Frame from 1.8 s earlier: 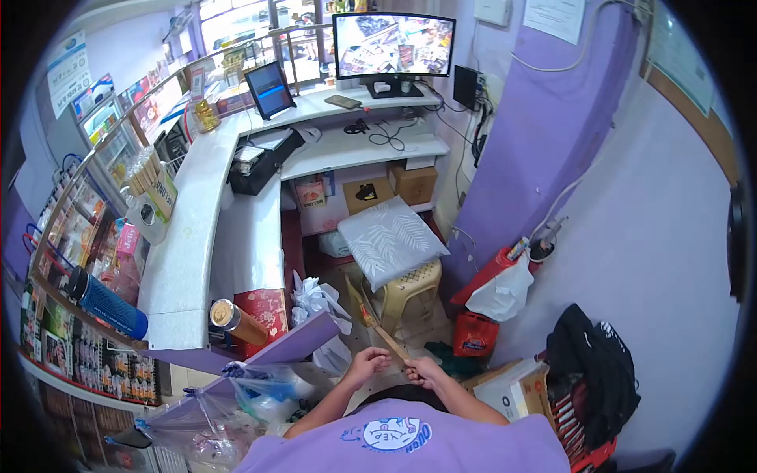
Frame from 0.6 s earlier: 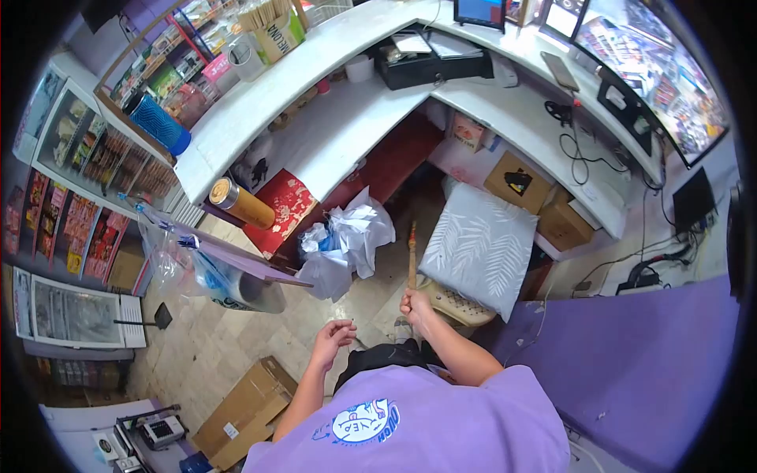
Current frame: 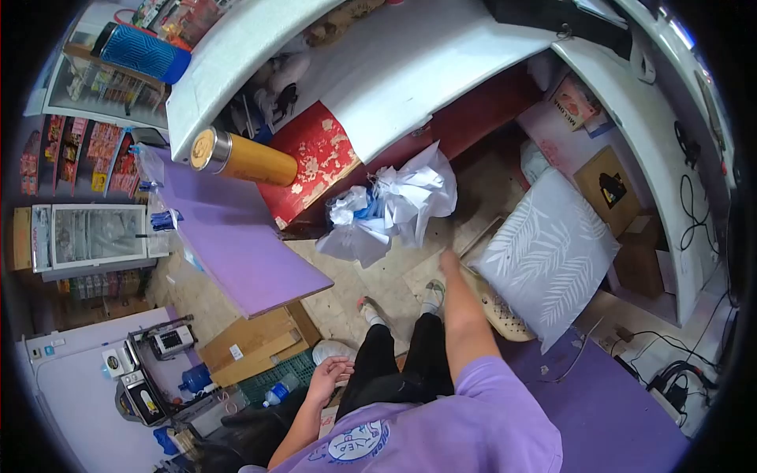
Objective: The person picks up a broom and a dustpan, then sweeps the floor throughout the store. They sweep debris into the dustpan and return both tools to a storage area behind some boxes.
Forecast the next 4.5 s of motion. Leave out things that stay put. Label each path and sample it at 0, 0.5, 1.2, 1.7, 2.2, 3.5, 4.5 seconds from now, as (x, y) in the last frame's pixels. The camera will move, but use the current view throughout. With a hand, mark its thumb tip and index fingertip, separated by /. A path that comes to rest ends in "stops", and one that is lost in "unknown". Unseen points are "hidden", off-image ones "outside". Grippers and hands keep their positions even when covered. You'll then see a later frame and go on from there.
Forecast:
straw broom with wooden handle: (451, 240) (411, 275) (316, 286) (300, 284) (272, 287) (212, 236) (178, 238)
left hand: (343, 366)/(347, 362) (327, 359)/(332, 354) (223, 349)/(227, 346) (218, 339)/(222, 337) (211, 345)/(214, 343) (199, 324)/(202, 323) (170, 317)/(173, 315)
right hand: (441, 256)/(442, 255) (437, 308)/(434, 292) (315, 302)/(315, 303) (318, 341)/(328, 335) (271, 299)/(270, 301) (222, 244)/(222, 245) (185, 244)/(187, 240)

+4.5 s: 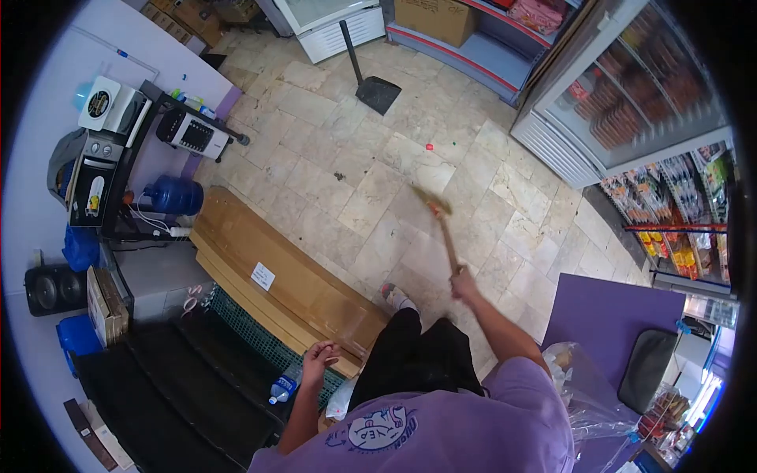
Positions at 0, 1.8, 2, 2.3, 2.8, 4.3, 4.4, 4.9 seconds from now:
straw broom with wooden handle: (445, 231) (270, 124) (333, 104) (306, 69) hidden (373, 45) (398, 51) (430, 90)
black long-handled dustpan: (367, 86) (367, 86) (367, 86) (367, 86) (367, 86) (361, 37) (364, 37) (358, 66)
left hand: (329, 348)/(332, 344) (186, 152)/(190, 152) (203, 116)/(207, 116) (247, 47)/(252, 47) (311, 15)/(313, 3) (292, 2)/(297, 6) (297, 2)/(303, 6) (328, 23)/(326, 27)
right hand: (453, 277)/(456, 271) (281, 139)/(281, 137) (340, 123)/(339, 121) (296, 91)/(304, 92) (241, 84)/(241, 88) (368, 61)/(369, 61) (389, 68)/(391, 67) (404, 108)/(408, 111)

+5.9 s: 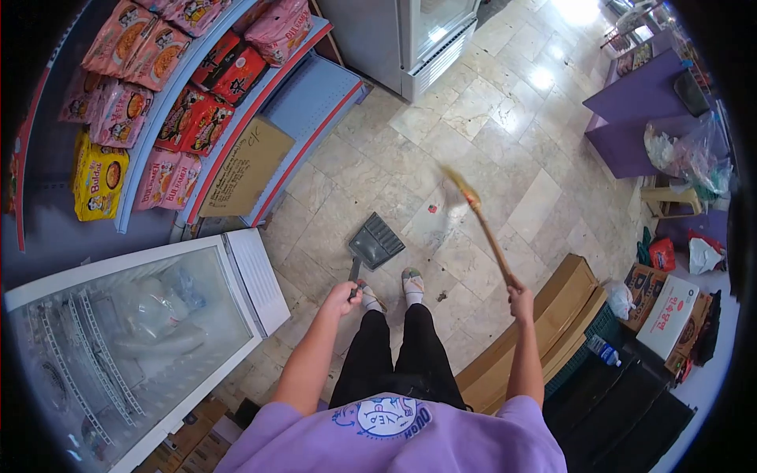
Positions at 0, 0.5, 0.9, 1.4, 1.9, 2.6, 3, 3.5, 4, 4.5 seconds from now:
straw broom with wooden handle: (485, 227) (428, 253) (448, 262) (423, 249) (423, 267) (341, 369) (433, 315) (357, 381) (558, 368) (633, 371)
black long-handled dustpan: (364, 254) (378, 242) (373, 248) (359, 279) (350, 288) (331, 338) (324, 347) (328, 350) (423, 299) (679, 219)
small red bottle cap: (432, 209) (398, 229) (371, 246) (357, 277) (357, 282) (338, 328) (331, 340) (333, 345) (422, 282) (663, 179)
left hand: (356, 286)/(356, 286) (375, 258)/(372, 256) (363, 269)/(361, 270) (348, 303)/(348, 305) (329, 333)/(329, 335) (308, 374)/(310, 376) (302, 391)/(304, 394) (316, 390)/(317, 393) (425, 403)/(425, 405) (684, 386)/(681, 386)
right hand: (509, 287)/(511, 275) (435, 296)/(438, 295) (473, 336)/(476, 321) (437, 287)/(438, 287) (462, 326)/(462, 310) (380, 392)/(380, 381) (429, 351)/(432, 345) (393, 396)/(394, 388) (546, 395)/(542, 399) (610, 390)/(609, 391)

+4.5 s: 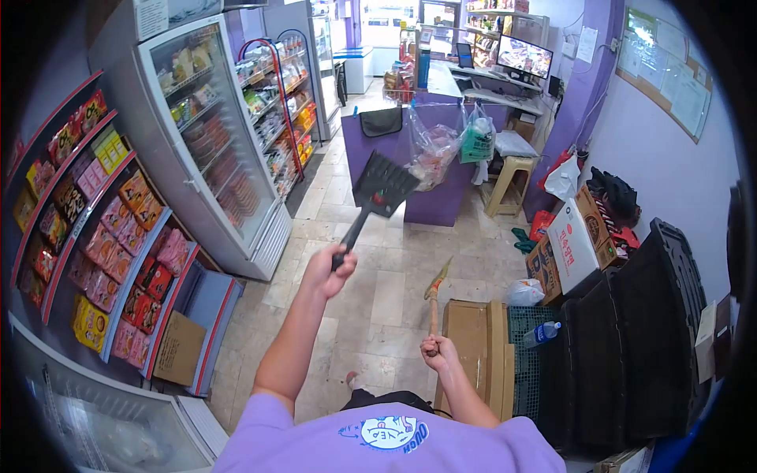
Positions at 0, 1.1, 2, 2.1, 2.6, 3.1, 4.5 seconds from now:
straw broom with wooden handle: (434, 305) (453, 235) (284, 351) (263, 390) outside outside hidden
black long-handled dustpan: (371, 203) (449, 96) (208, 388) (213, 433) outside outside hidden
left hand: (343, 247)/(346, 251) (442, 158)/(433, 138) (265, 417)/(260, 416) (263, 451)/(259, 451) outside unknown
right hand: (431, 336)/(432, 337) (461, 267)/(462, 269) (316, 367)/(320, 366) (294, 401)/(298, 401) outside outside unknown

